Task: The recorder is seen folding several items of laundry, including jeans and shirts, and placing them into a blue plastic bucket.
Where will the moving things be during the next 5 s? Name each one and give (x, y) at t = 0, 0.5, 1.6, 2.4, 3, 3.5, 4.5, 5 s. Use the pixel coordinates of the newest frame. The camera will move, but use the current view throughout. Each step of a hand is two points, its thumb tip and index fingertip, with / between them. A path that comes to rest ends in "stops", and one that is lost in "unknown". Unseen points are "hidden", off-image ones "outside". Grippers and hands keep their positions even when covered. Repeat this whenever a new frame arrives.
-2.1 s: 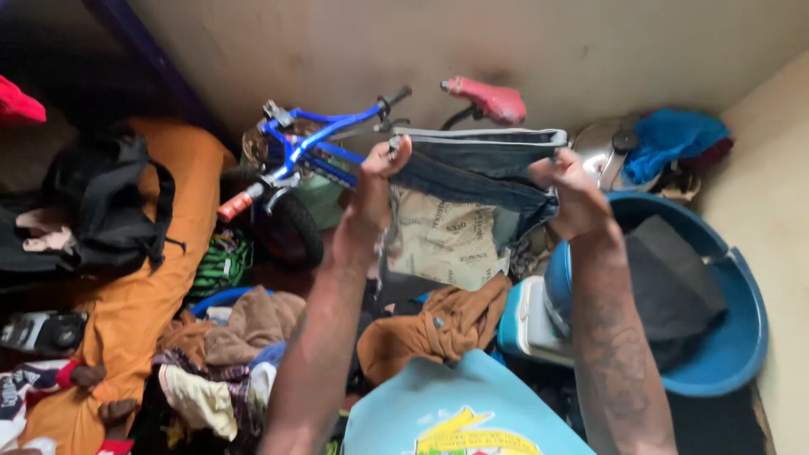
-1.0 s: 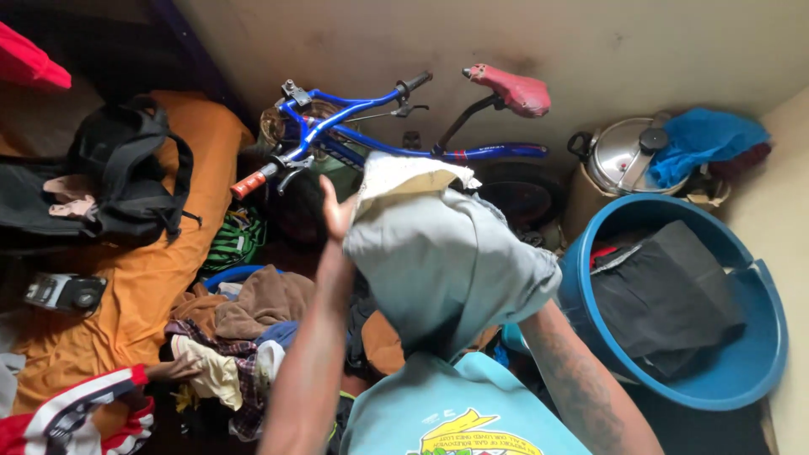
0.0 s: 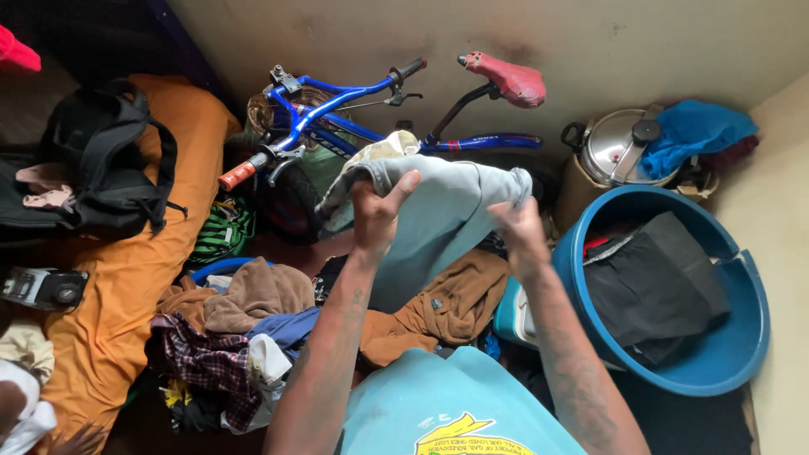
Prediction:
light blue jeans: (430, 215) (440, 227) (437, 249) (443, 217) (425, 218) (439, 214) (479, 236) (485, 251)
left hand: (416, 176)/(414, 165) (377, 163)/(384, 162) (422, 182)/(425, 190) (409, 174)/(417, 175) (395, 164)/(375, 147) (430, 264)/(452, 267) (418, 227)/(446, 232) (397, 258)/(416, 262)
right hand: (526, 205)/(509, 202) (524, 196)/(500, 191) (478, 222)/(469, 216) (484, 196)/(481, 183) (454, 187)/(456, 176) (469, 190)/(472, 174) (553, 293)/(544, 293) (548, 233)/(540, 227)

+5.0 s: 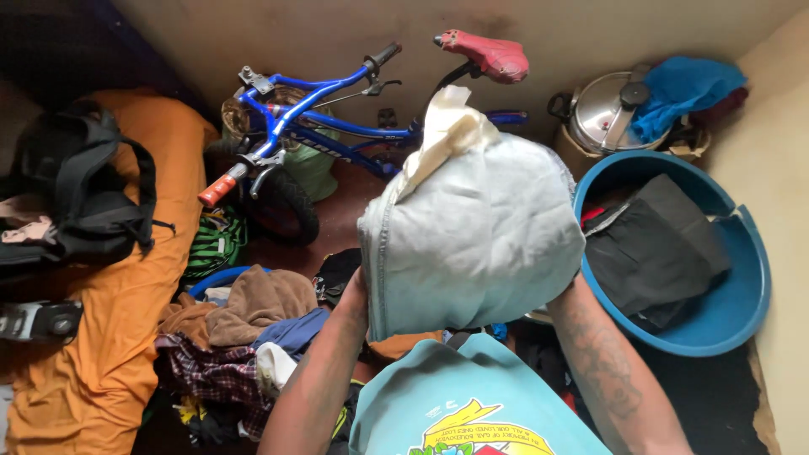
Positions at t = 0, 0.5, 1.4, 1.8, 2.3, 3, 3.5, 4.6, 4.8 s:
light blue jeans: (470, 234) (472, 229) (492, 269) (507, 230) (507, 229) (446, 230) (417, 212) (418, 230) (417, 222)
left hand: (383, 256)/(404, 257) (377, 239)/(402, 239) (400, 238)/(435, 222) (398, 199)/(450, 177) (423, 200)/(449, 173) (379, 188)/(361, 187) (344, 179)/(358, 185) (366, 199)/(389, 189) (362, 197)/(380, 184)
right hand: (530, 206)/(520, 201) (528, 204)/(515, 194) (460, 216)/(439, 219) (528, 222)/(493, 242) (514, 235)/(488, 246) (488, 217)/(457, 221) (499, 209)/(462, 206) (490, 193)/(484, 188) (506, 184)/(499, 181)

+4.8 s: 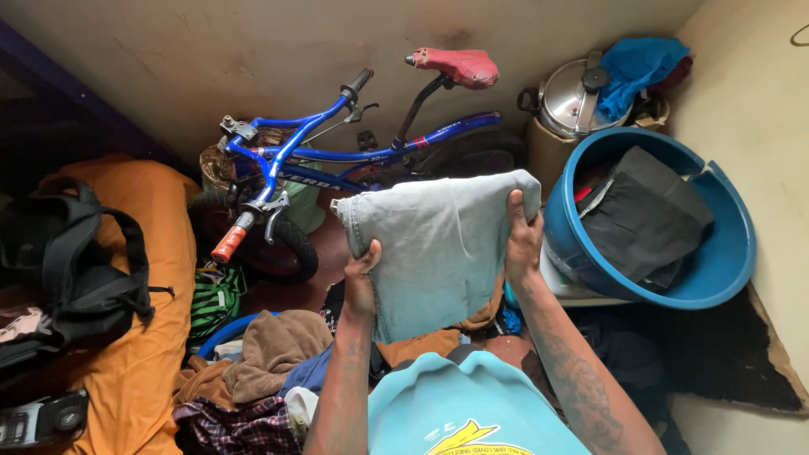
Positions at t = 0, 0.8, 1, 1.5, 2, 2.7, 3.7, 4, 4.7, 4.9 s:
light blue jeans: (436, 250) (432, 261) (423, 264) (432, 265) (416, 257) (416, 245) (454, 265) (473, 254) (570, 242) (602, 238)
left hand: (377, 239)/(390, 221) (353, 239)/(386, 222) (349, 239)/(382, 222) (377, 254)/(403, 243) (368, 264)/(401, 240) (373, 258)/(409, 240) (423, 250)/(426, 236) (441, 249)/(442, 229) (539, 228)/(545, 207) (565, 223)/(573, 204)
right hand: (517, 194)/(507, 190) (523, 187)/(488, 185) (466, 238)/(449, 248) (468, 236)/(450, 239) (453, 223)/(495, 180) (409, 291)/(413, 236) (495, 258)/(481, 256) (518, 253)/(506, 246) (631, 249)/(605, 244) (662, 247)/(631, 244)

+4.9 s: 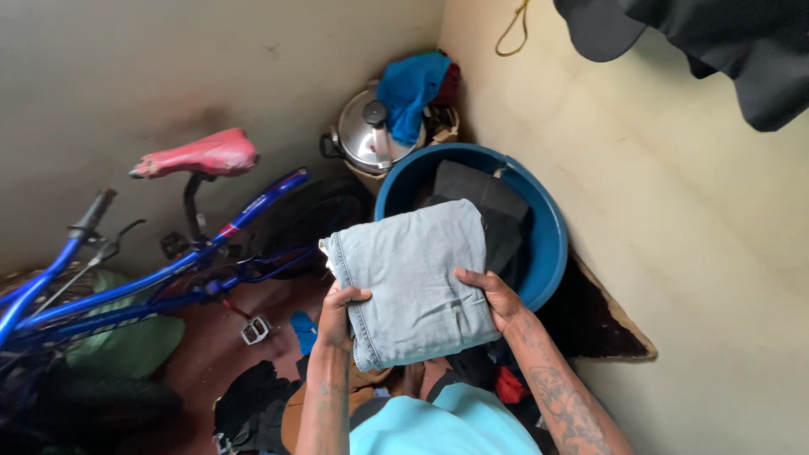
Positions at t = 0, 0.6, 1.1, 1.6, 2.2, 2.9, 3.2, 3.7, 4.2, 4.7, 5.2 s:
light blue jeans: (411, 283) (440, 260) (424, 264) (406, 265) (451, 232) (480, 184) (462, 175) (459, 165) (461, 177) (457, 168) (446, 199)
left hand: (365, 291)/(374, 262) (413, 256)/(400, 241) (383, 248)/(383, 240) (361, 248)/(363, 236) (417, 207)/(417, 195) (452, 177)/(447, 175) (447, 194)/(440, 202) (463, 175)/(429, 174) (460, 187)/(480, 163) (461, 174)/(476, 145) (459, 197)/(465, 177)
right hand: (460, 270)/(444, 270) (483, 257)/(480, 237) (464, 259)/(458, 249) (442, 263)/(439, 257) (488, 226)/(484, 228) (501, 139)/(501, 136) (482, 123)/(487, 119) (503, 166)/(511, 150) (511, 216)/(512, 182) (514, 221)/(515, 190) (513, 222)/(515, 192)

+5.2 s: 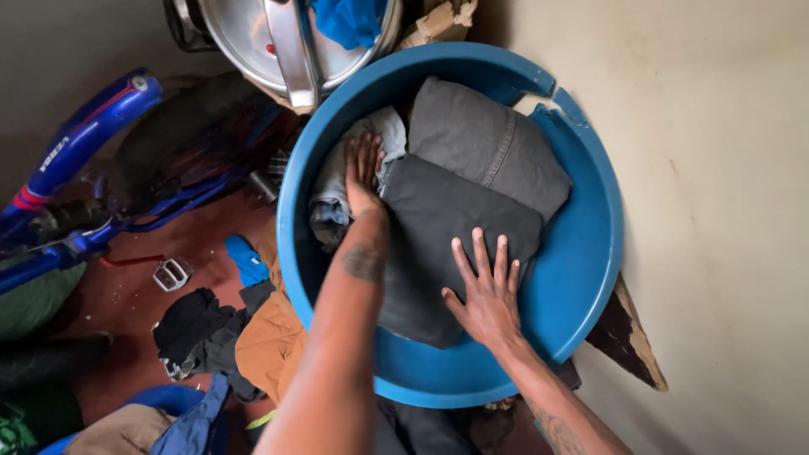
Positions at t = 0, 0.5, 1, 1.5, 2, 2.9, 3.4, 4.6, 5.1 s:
light blue jeans: (356, 167) (363, 170) (344, 176) (354, 172) (345, 153) (336, 142) stops
left hand: (371, 188)/(384, 149) (358, 228)/(356, 187) (361, 236)/(346, 217) (368, 242)/(342, 219) (371, 250)/(330, 217) (120, 421)/(129, 380) outside outside outside
right hand: (447, 291)/(457, 241) (382, 226)/(392, 175) (357, 166)/(380, 146) (384, 268)/(399, 221) (380, 312)/(388, 252) (320, 362)/(317, 328) outside/(213, 454) outside outside

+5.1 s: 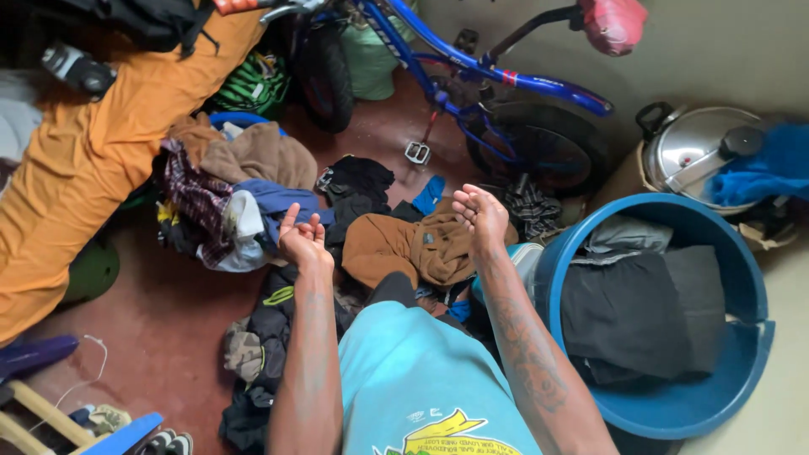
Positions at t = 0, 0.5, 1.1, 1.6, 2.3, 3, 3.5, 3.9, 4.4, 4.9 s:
left hand: (299, 226)/(293, 207) (257, 239)/(256, 225) (224, 236)/(225, 226) (218, 237)/(220, 225) (245, 281)/(254, 279) (273, 351)/(280, 344) (292, 337)/(297, 334) (303, 324)/(307, 320) (332, 312)/(333, 310) (320, 291)/(322, 290)
right hand: (477, 195)/(468, 188) (431, 191)/(421, 186) (356, 166)/(349, 164) (331, 167)/(325, 165) (350, 196)/(342, 195) (360, 244)/(355, 244) (345, 272)/(341, 271) (349, 277)/(350, 274) (350, 273)/(351, 267) (349, 256)/(347, 249)

